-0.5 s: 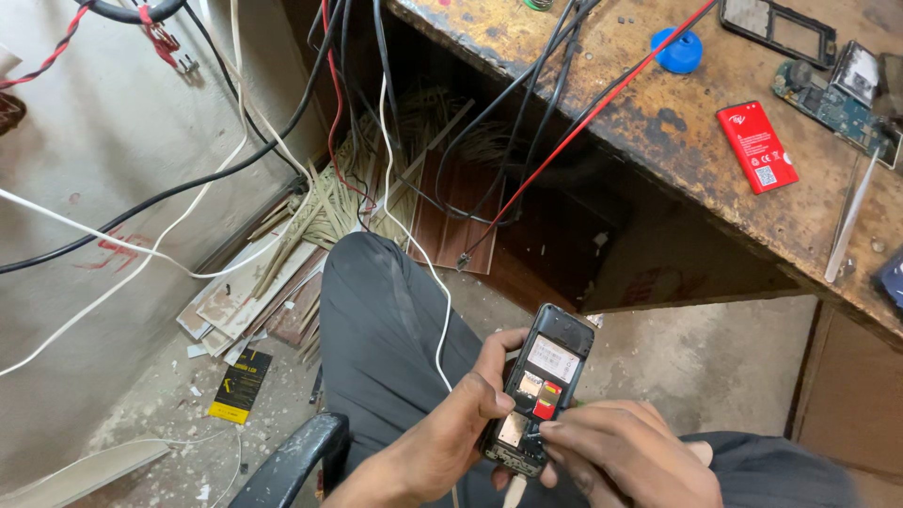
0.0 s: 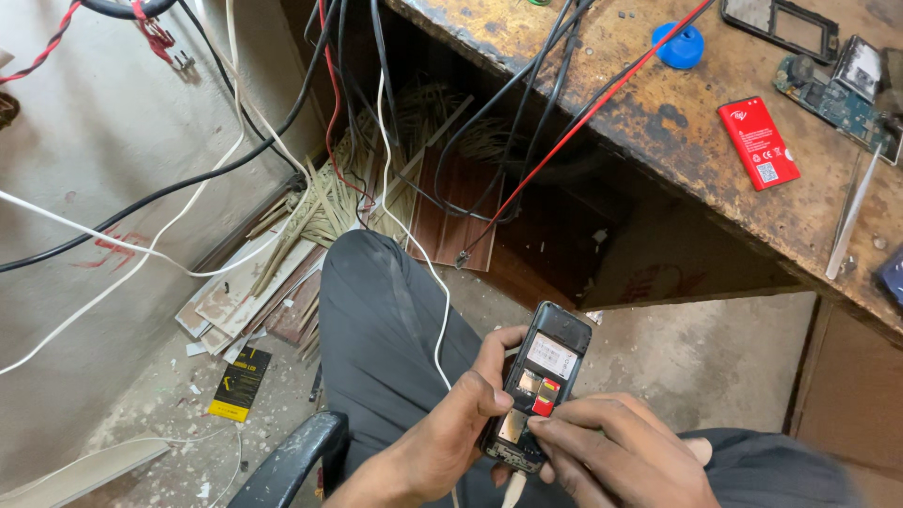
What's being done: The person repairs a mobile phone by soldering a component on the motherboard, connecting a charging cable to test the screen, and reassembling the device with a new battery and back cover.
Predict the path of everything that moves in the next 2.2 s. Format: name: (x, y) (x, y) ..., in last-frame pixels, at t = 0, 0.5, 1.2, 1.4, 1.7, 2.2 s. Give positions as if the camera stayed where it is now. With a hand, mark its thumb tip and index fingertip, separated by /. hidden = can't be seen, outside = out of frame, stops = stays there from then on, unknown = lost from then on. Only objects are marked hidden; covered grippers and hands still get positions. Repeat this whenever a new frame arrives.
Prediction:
left hand: (493, 380)/(536, 339) (491, 379)/(543, 338) (489, 377)/(538, 335) (491, 378)/(534, 331) (488, 377)/(534, 327) (514, 419)/(538, 325)
right hand: (550, 459)/(542, 422) (562, 443)/(556, 416) (555, 441)/(552, 403) (556, 440)/(551, 403) (552, 452)/(545, 417) (554, 433)/(572, 372)

